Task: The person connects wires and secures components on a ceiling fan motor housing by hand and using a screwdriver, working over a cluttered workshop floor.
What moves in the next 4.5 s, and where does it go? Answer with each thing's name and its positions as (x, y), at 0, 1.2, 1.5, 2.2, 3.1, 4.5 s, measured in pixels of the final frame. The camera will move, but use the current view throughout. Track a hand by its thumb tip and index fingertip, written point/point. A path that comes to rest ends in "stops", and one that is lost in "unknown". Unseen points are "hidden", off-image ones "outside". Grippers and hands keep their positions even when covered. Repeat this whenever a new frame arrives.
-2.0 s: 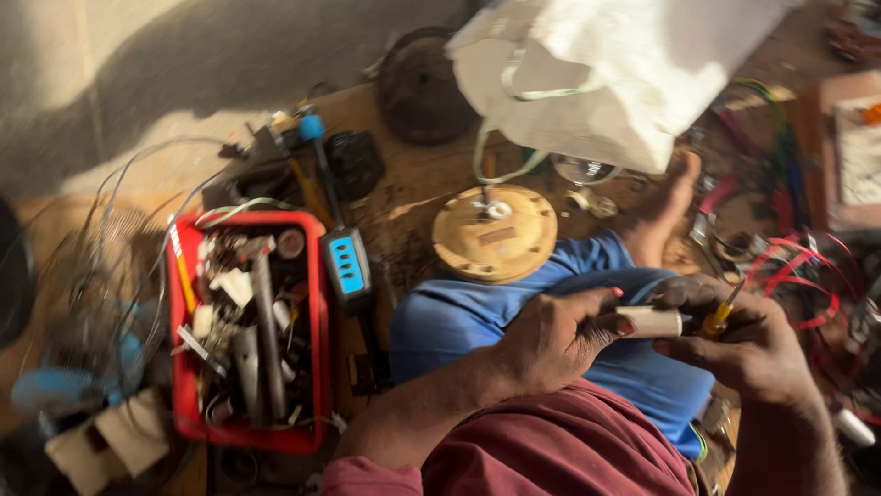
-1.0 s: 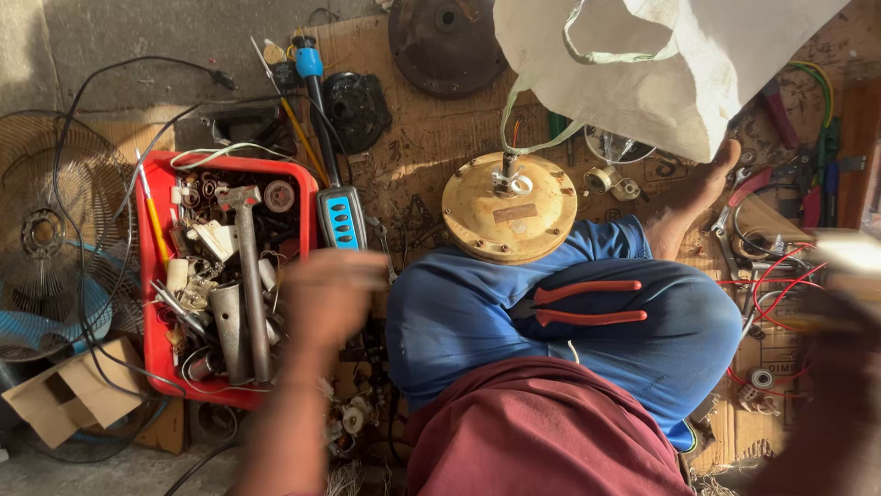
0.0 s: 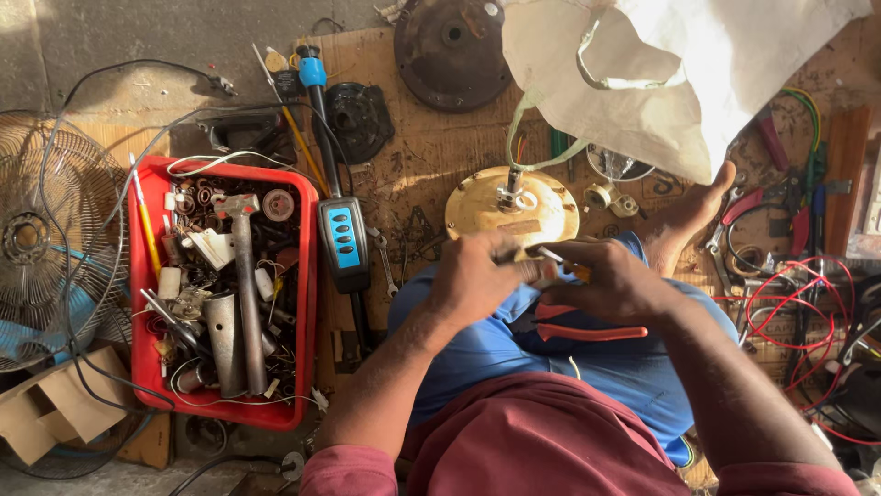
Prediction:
white cylindrical capacitor: (537, 270) (519, 207) (518, 211) (513, 204) (492, 210) (500, 207)
small yellow screwdriver: (573, 267) (567, 192) (564, 191) (794, 31) (852, 249) hidden
white carrier bag: (658, 77) (658, 77) (658, 77) outside (816, 28) outside
left hand: (535, 265)/(521, 252) (492, 222)/(493, 189) (492, 217)/(494, 192) (518, 212)/(503, 201) (518, 220)/(498, 212) (508, 216)/(497, 207)
right hand: (552, 293)/(543, 254) (537, 187)/(537, 199) (532, 188)/(531, 194) outside (810, 191)/(817, 156) (808, 168)/(839, 143)

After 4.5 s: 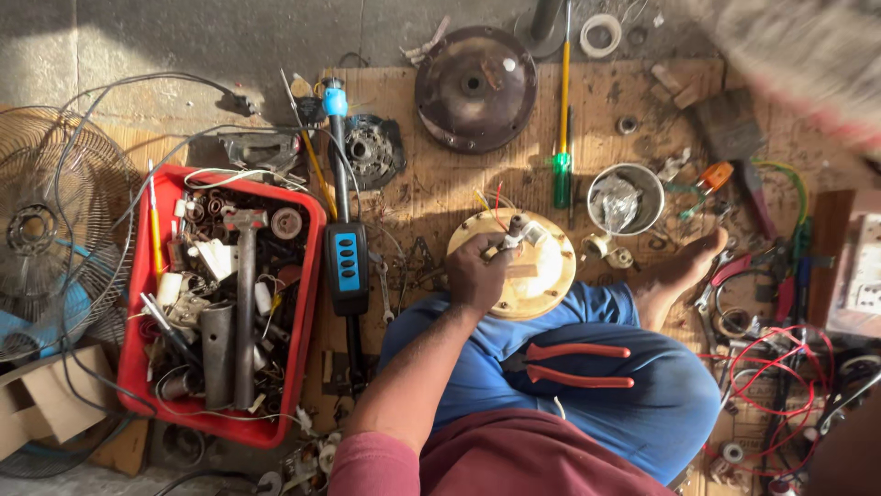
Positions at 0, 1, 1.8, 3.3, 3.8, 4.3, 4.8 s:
small yellow screwdriver: hidden (574, 250) (529, 213) (580, 268) (574, 265) (571, 249) (573, 257)
left hand: (514, 252)/(504, 243) (497, 244)/(470, 220) (473, 251)/(471, 237) (543, 242)/(541, 235) (537, 238)/(536, 236) (535, 244)/(533, 239) (529, 245)/(529, 238)
right hand: (791, 234)/(817, 213) (539, 243)/(537, 232) (489, 221)/(490, 211) (585, 221)/(578, 228) (560, 236)/(549, 240) (549, 230)/(541, 239) (550, 235)/(542, 239)

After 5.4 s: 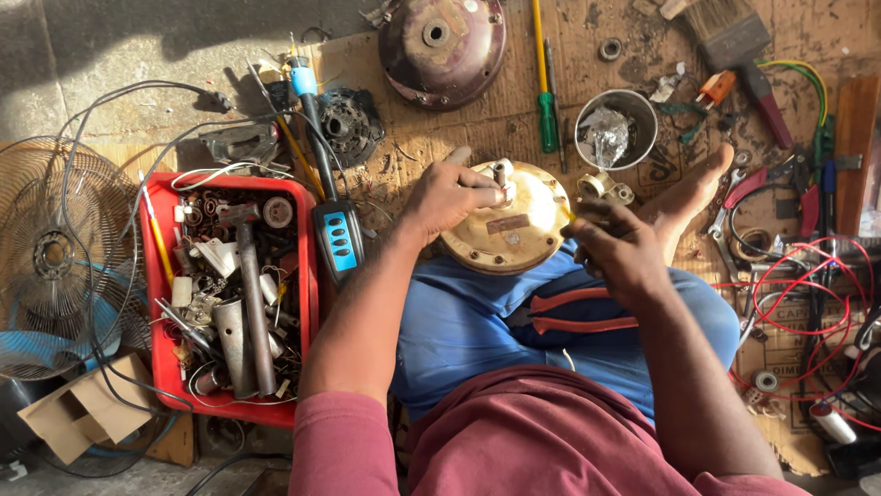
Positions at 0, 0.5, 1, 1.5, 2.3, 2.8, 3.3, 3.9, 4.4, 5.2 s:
small yellow screwdriver: (570, 219) (549, 227) (546, 221) (544, 221) (551, 210) (547, 221) stops
left hand: (494, 201)/(495, 184) (512, 198)/(513, 187) (495, 206)/(495, 205) (498, 209)/(495, 210) (498, 209)/(493, 212) (498, 205)/(495, 206) stops
right hand: (579, 227)/(575, 211) (556, 236)/(553, 224) (559, 223)/(552, 221) (559, 223)/(550, 221) (553, 210)/(563, 203) (554, 212)/(556, 240) (548, 221)/(554, 219) (542, 218)/(553, 225) (548, 224)/(554, 223) (548, 222)/(552, 223)

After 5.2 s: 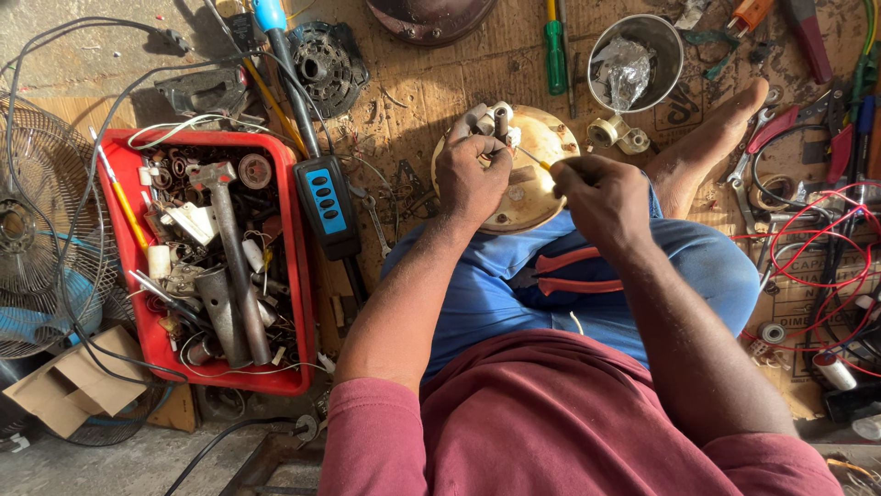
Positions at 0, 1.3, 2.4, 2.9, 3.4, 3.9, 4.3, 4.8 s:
small yellow screwdriver: (549, 168) (543, 170) (546, 167) (563, 189) (544, 167) (577, 167) (568, 140) (524, 157)
left hand: (503, 151)/(502, 154) (501, 150)/(500, 151) (501, 152)/(500, 149) (498, 151)/(498, 152) (499, 152)/(499, 152) (483, 128)/(479, 118) (452, 165)/(451, 146) (474, 164)/(468, 156)
right hand: (555, 172)/(559, 172) (546, 164)/(541, 188) (547, 172)/(553, 163) (552, 163)/(551, 168) (542, 174)/(549, 171) (584, 152)/(573, 159) (528, 167)/(536, 153) (499, 176)/(509, 165)

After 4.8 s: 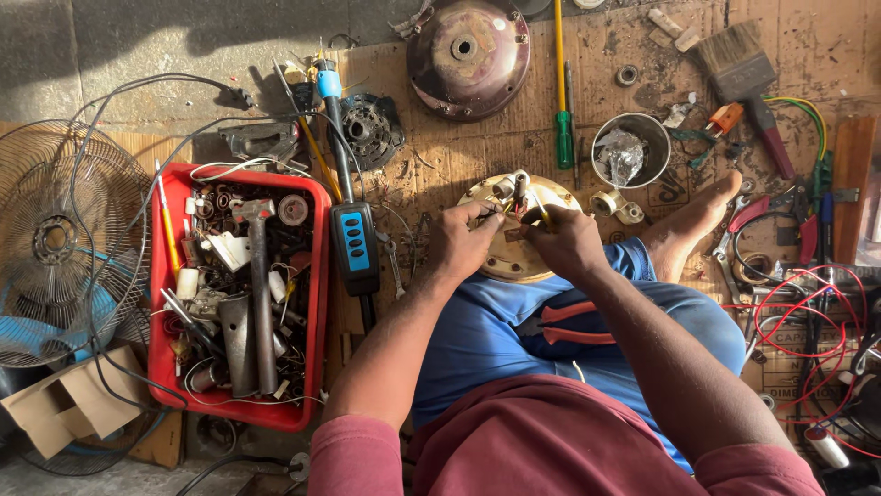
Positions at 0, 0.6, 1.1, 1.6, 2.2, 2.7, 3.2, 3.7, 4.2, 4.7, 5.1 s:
small yellow screwdriver: (544, 215) (557, 207) (553, 202) (561, 208) (591, 181) (855, 232) (727, 262) stops
red-handled wire stripper: (780, 215) (780, 215) (780, 215) (780, 215) (780, 215) (780, 215) (808, 185) (803, 182) (869, 207) (598, 298) (599, 309)
left hand: (502, 216)/(496, 209) (506, 223)/(500, 220) (506, 225)/(503, 220) (512, 227)/(497, 213) (483, 205)/(484, 192) (516, 199)/(519, 191) (526, 196)/(533, 189) (525, 199)/(527, 185) (542, 207)/(547, 208) (538, 243)/(556, 262) (545, 240)/(566, 266)
right hand: (523, 229)/(531, 221) (524, 219)/(519, 210) (523, 207)/(519, 207) (529, 206)/(525, 200) (552, 200)/(556, 193) (817, 250)/(850, 209) (792, 192)/(796, 189) (783, 190)/(797, 210) outside (641, 310)/(615, 285) (627, 350)/(594, 309)

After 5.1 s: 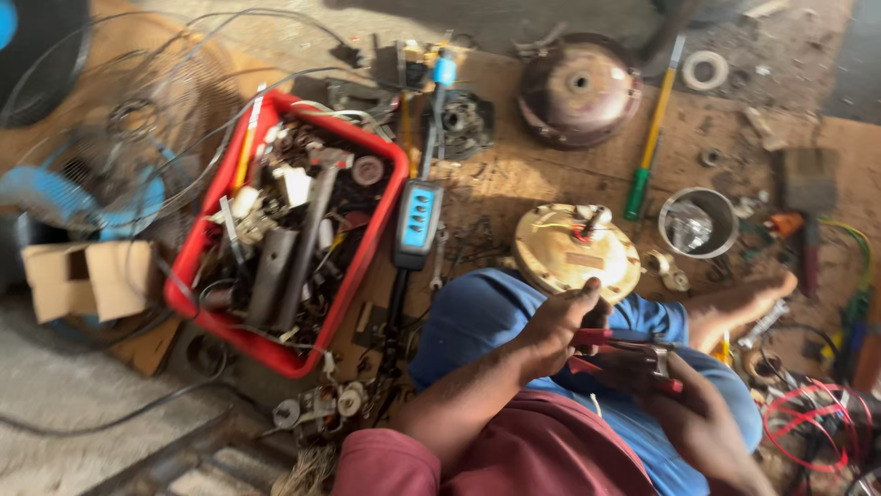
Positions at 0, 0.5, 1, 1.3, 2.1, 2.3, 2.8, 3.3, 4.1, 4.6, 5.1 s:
red-handled wire stripper: (633, 355) (694, 335) (643, 286) (629, 277) (632, 282) (631, 283) (683, 277) (752, 309) (688, 328) (716, 300) (716, 300)
left hand: (594, 280)/(606, 310) (596, 268)/(593, 262) (603, 248)/(607, 244) (606, 249)/(611, 246) (611, 257)/(614, 251) (613, 257)/(615, 251) (620, 268)/(585, 258) (517, 258)/(501, 229) (528, 237)/(528, 231) (563, 218)/(557, 220) (582, 245)/(591, 238)
right hand: (640, 404)/(619, 357) (649, 368)/(651, 335) (620, 314)/(650, 271) (619, 309)/(644, 264) (630, 309)/(654, 271) (629, 310)/(651, 274) (660, 307)/(676, 275) (710, 323)/(719, 312) (648, 351)/(698, 310) (605, 271)/(620, 242) (613, 291)/(613, 291)

